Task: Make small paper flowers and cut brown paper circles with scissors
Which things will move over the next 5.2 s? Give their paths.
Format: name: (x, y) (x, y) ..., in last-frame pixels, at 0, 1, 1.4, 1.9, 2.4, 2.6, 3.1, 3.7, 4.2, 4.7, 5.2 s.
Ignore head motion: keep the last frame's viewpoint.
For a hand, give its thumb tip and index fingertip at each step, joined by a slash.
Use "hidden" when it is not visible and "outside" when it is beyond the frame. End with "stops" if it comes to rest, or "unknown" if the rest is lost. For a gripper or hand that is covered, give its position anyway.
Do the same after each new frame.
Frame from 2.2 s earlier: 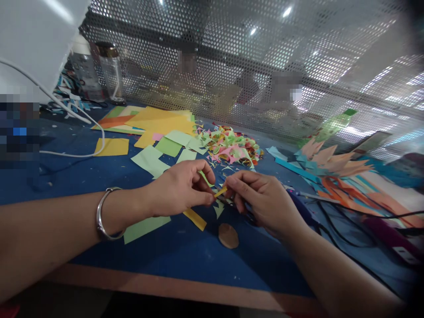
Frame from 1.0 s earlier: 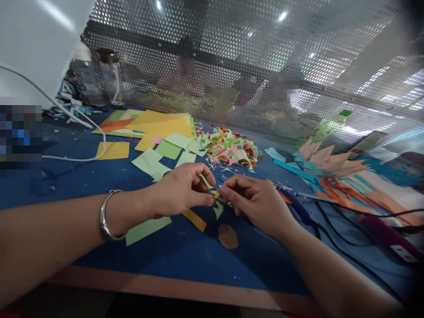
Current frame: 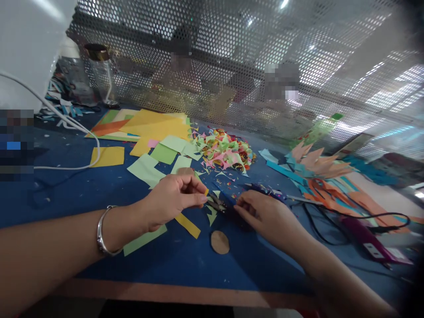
small yellow paper strip: (206, 192) (208, 200) (209, 213) (208, 217) (208, 218) (206, 215) (203, 212) (204, 215) hidden hidden hidden
thin blue pen: (232, 197) (218, 203) (219, 202) (220, 203) (221, 202) (220, 204) (219, 206) (219, 209) (219, 211) (217, 214) (215, 218)
left hand: (211, 199)/(205, 195) (217, 205)/(208, 200) (216, 191)/(208, 209) (225, 209)/(207, 209) (215, 208)/(217, 210) (214, 206)/(215, 207) (211, 213)/(208, 207) (214, 204)/(211, 198) (212, 213)/(212, 196) (210, 212)/(212, 195) (209, 215)/(211, 184)
right hand: (240, 207)/(239, 212) (231, 210)/(232, 217) (229, 217)/(229, 222) (228, 217)/(229, 223) (228, 215)/(227, 222) (226, 214)/(224, 220) (223, 214)/(222, 221) (224, 215)/(225, 224) (222, 216)/(223, 222) (219, 216)/(223, 224) (218, 217)/(222, 224)

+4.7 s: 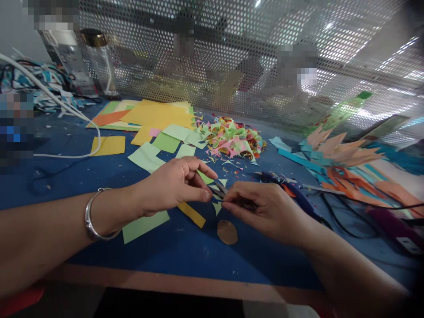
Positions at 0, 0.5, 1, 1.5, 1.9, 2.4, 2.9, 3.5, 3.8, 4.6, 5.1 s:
small yellow paper strip: hidden hidden hidden hidden (208, 184) (206, 179) (205, 175) (203, 169) (201, 169) (215, 189) (217, 197)
thin blue pen: (222, 200) (220, 203) (222, 196) (225, 193) (228, 194) (228, 194) (231, 191) (239, 183) (238, 183) (231, 191) hidden
left hand: (215, 198)/(216, 181) (213, 203)/(215, 171) (214, 201)/(216, 177) (210, 190)/(212, 169) (214, 190)/(214, 169) (212, 188)/(215, 167) (210, 176)/(210, 158) (203, 170)/(202, 156) (205, 173)/(203, 162) (218, 190)/(217, 176) (221, 197)/(220, 181)
right hand: (225, 203)/(229, 212) (224, 205)/(228, 212) (226, 200)/(230, 208) (229, 196)/(230, 203) (233, 195)/(233, 202) (231, 195)/(231, 202) (237, 194)/(237, 202) (244, 187)/(245, 196) (243, 187)/(245, 196) (232, 192)/(226, 191) (225, 196)/(218, 200)

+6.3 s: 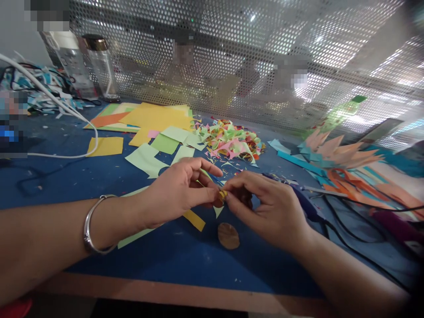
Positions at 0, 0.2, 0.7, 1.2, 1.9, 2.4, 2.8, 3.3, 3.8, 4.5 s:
small yellow paper strip: (223, 194) (222, 196) (218, 195) (207, 202) stops
green paper flower: (189, 187) (189, 187) (189, 187) (189, 187) (203, 173) (212, 181) (216, 183) (220, 187) (220, 183) (219, 183)
left hand: (225, 194)/(222, 177) (226, 206)/(221, 177) (222, 207)/(218, 180) (194, 162)/(193, 158) (206, 172)/(200, 173) (208, 186)/(203, 184) (211, 188)/(205, 187) (226, 188)/(207, 187) (224, 184)/(220, 180) (223, 185)/(222, 181)
right hand: (229, 192)/(225, 200) (229, 192)/(225, 199) (227, 194)/(223, 199) (219, 200)/(214, 205) (223, 190)/(221, 193) (216, 192)/(217, 189) (215, 193)/(217, 193) (218, 194)/(221, 198) (217, 194)/(219, 194) (221, 191)/(221, 191)

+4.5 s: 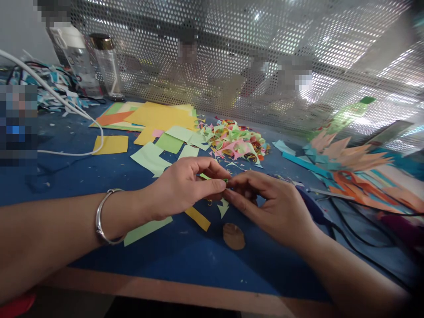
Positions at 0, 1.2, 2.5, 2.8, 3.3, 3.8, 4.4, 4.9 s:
green paper flower: (226, 183) (230, 189) (225, 192) (224, 193) (225, 193) (220, 201) (219, 206) (230, 190)
left hand: (230, 185)/(229, 180) (234, 193)/(228, 185) (213, 189)/(214, 191) (215, 191)/(217, 190) (223, 188)/(217, 183) (225, 194)/(217, 188) (224, 190)/(218, 189) (225, 191)/(221, 188)
right hand: (227, 191)/(227, 191) (235, 191)/(232, 198) (234, 194)/(227, 197) (233, 196)/(226, 198) (234, 196)/(227, 199) (228, 204)/(218, 196) (228, 210)/(219, 207) (240, 194)/(230, 192)

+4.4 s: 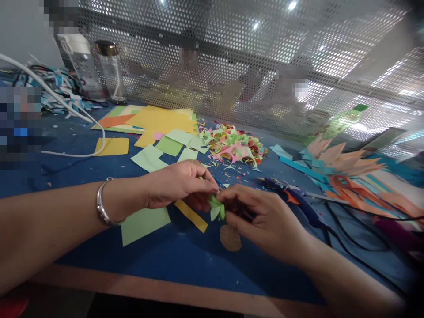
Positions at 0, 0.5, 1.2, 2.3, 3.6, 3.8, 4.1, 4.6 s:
green paper flower: (217, 208) (227, 192) (223, 196) stops
left hand: (221, 192)/(216, 191) (222, 193)/(219, 190) (219, 189)/(221, 186) (216, 193)/(222, 187) (213, 195)/(216, 198) (214, 196)/(212, 198) (218, 196)/(214, 196) (214, 194)/(214, 199)
right hand: (225, 212)/(216, 209) (237, 196)/(228, 194) (233, 198)/(224, 195) (233, 201)/(226, 199) (231, 198)/(222, 198) stops

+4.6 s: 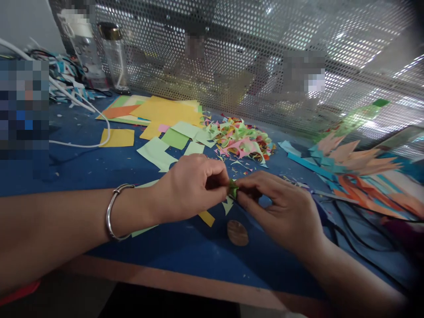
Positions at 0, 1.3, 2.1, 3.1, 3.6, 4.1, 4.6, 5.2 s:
green paper flower: (233, 189) (231, 186) (218, 169) (221, 165) (228, 171) (228, 179) stops
blue hot glue gun: (305, 191) (305, 191) (299, 188) hidden (344, 173) (299, 203) (299, 207) (300, 208)
left hand: (223, 189)/(223, 194) (222, 189)/(223, 197) (216, 172)/(210, 174) (224, 169)/(211, 167) (228, 178)/(216, 172) (224, 188)/(216, 178) stops
right hand: (239, 191)/(232, 193) (240, 189)/(232, 196) (281, 184)/(277, 185) unknown

